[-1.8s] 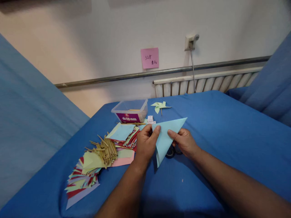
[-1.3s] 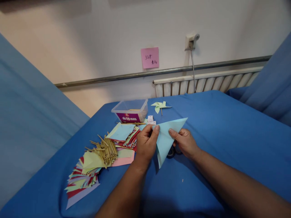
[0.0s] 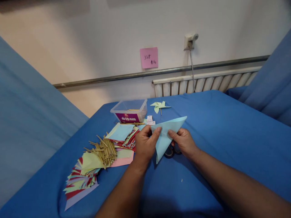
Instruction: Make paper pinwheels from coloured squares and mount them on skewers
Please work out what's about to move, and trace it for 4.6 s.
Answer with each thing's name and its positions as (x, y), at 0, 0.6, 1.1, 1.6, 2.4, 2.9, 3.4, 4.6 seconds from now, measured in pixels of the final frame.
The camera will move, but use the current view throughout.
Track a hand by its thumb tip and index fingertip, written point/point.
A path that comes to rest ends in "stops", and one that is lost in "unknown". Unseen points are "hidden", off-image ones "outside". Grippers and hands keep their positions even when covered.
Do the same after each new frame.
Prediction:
light blue folded paper square: (165, 134) (165, 134) (163, 135) (178, 117) (173, 112) (169, 112) (174, 111) (178, 109)
left hand: (161, 129)/(159, 134) (163, 129)/(159, 137) (161, 128)/(158, 133) (162, 126)/(166, 123) (172, 119)/(170, 122) (168, 119)/(166, 122) (159, 116)/(158, 120) (173, 119)/(169, 120)
right hand: (167, 131)/(168, 138) (166, 134)/(166, 138) (165, 136)/(167, 143) (177, 119)/(177, 131) (171, 114)/(172, 125) (169, 117)/(168, 124) (171, 118)/(172, 121) (177, 115)/(177, 120)

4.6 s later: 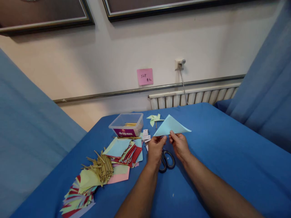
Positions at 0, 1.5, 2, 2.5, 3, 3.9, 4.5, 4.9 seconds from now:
light blue folded paper square: (171, 126) (164, 130) (156, 130) (149, 129) (153, 129) (167, 130) (171, 131) (170, 131)
left hand: (166, 136)/(164, 136) (164, 136)/(162, 134) (163, 135)/(160, 133) (156, 133)/(153, 133) (159, 133)/(156, 132) (162, 134)/(160, 135) (154, 132)/(152, 134) (156, 132)/(153, 130)
right hand: (170, 132)/(170, 136) (166, 136)/(167, 140) (167, 133)/(170, 138) (171, 130)/(173, 132) (170, 131)/(171, 132) (171, 131)/(173, 134) (177, 128)/(180, 134) (175, 129)/(179, 136)

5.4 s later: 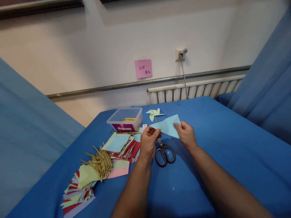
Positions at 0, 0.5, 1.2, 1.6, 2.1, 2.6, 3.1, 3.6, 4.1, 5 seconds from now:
left hand: (161, 130)/(157, 131) (160, 129)/(157, 132) (155, 129)/(152, 128) (155, 129)/(150, 130) (153, 128)/(148, 134) (151, 126)/(150, 131) (153, 127)/(154, 125) (153, 127)/(151, 127) (144, 125)/(146, 129) (153, 128)/(151, 128)

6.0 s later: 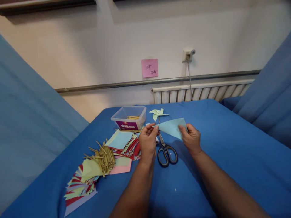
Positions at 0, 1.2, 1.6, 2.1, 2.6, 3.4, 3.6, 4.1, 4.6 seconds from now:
light blue folded paper square: (173, 128) (174, 127) (174, 127) (172, 127) (174, 124) (168, 127) (161, 131) (161, 146) (162, 145)
left hand: (158, 127)/(155, 124) (158, 127)/(155, 125) (159, 127)/(154, 123) (165, 128)/(163, 135) (153, 126)/(152, 127) (165, 130)/(163, 131) (161, 128)/(159, 129) (170, 138)/(172, 137) (170, 139)/(171, 137)
right hand: (180, 126)/(183, 134) (181, 125)/(185, 133) (180, 126)/(184, 133) (179, 126)/(182, 133) (182, 124)/(186, 134) (176, 129)/(177, 136) (172, 138)/(168, 140) (180, 125)/(177, 125) (182, 124)/(178, 125)

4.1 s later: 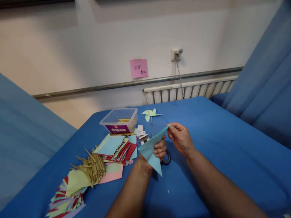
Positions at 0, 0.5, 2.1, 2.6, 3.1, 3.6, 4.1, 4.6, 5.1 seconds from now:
light blue folded paper square: (152, 150) (152, 149) (160, 136) (159, 136) (159, 136) (159, 136) (159, 133) stops
left hand: (161, 140)/(162, 140) (161, 141)/(161, 140) (158, 132)/(155, 132) unknown
right hand: (170, 126)/(167, 127) (171, 125)/(168, 126) (172, 121)/(172, 124) (170, 122)/(172, 125) (170, 122)/(170, 125) (170, 122)/(170, 125) (174, 121)/(171, 123) stops

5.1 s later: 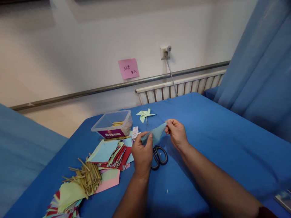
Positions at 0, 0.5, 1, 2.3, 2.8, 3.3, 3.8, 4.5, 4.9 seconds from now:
light blue folded paper square: (155, 134) (154, 133) (154, 132) (155, 130) (163, 135) (163, 156) (165, 161) (158, 137) (153, 130)
left hand: (152, 135)/(149, 133) (150, 134)/(148, 133) (151, 135)/(148, 133) (158, 141)/(160, 138) (170, 146)/(168, 137) (155, 135)/(154, 133) (153, 135)/(151, 137) (156, 135)/(154, 138) (150, 133)/(150, 135)
right hand: (167, 120)/(166, 124) (166, 121)/(166, 123) (165, 122)/(165, 124) (168, 121)/(165, 123) (163, 123)/(164, 126) (156, 134)/(158, 136) (155, 139)/(155, 142) (164, 123)/(164, 124) (153, 136)/(151, 132)

